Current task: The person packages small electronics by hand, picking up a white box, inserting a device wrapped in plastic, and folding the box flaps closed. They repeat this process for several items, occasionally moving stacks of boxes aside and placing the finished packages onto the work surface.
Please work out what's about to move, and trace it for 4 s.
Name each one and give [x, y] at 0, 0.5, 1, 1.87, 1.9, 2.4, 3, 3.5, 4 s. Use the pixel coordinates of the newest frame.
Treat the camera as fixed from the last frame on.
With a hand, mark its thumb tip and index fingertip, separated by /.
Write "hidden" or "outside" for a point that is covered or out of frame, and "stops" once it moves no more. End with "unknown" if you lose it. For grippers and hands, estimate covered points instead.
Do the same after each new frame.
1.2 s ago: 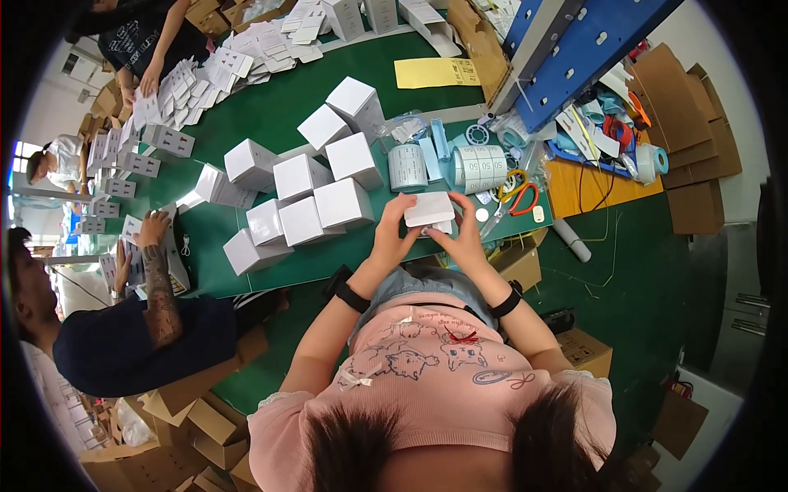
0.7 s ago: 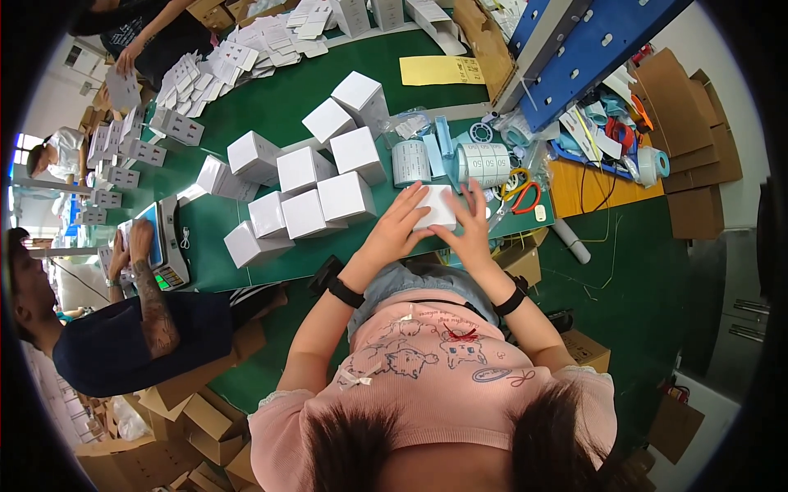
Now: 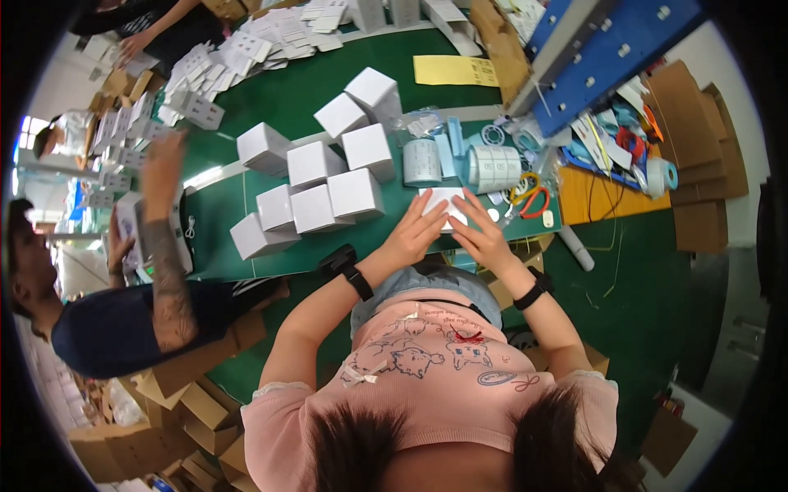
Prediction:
white product box: [443, 209] [432, 223] [209, 185] [225, 190] stops
white product box: [198, 111] [198, 111] [198, 111] [254, 127] [278, 139] [445, 198] [445, 196] [444, 201] [444, 193]
left hand: [436, 231]/[445, 213] [430, 247]/[433, 209] [219, 198]/[179, 180] [317, 177]/[217, 128] [349, 172]/[243, 114] [440, 234]/[414, 180] [443, 219]/[438, 190] [436, 214]/[433, 194] [437, 218]/[441, 190]
right hand: [457, 234]/[451, 220] [451, 248]/[442, 201] [221, 73]/[207, 73] [238, 84]/[244, 69] [257, 106]/[265, 88] [454, 234]/[466, 190] [451, 208]/[459, 185] [446, 222]/[450, 191] [454, 219]/[447, 197]

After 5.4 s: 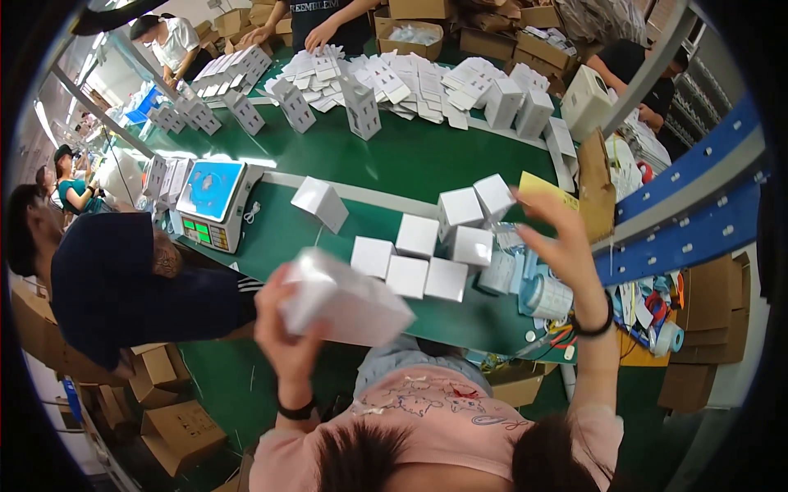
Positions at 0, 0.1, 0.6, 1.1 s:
white product box: [346, 301] [279, 276] [279, 229] [279, 229]
white product box: [362, 112] [362, 112] [373, 112] [502, 228]
left hand: [328, 318]/[296, 283] [270, 292]/[240, 270] [289, 249]/[269, 233] [493, 304]/[465, 232]
right hand: [519, 237]/[512, 196] [452, 149]/[433, 117] [390, 100]/[386, 98] [529, 196]/[533, 185]

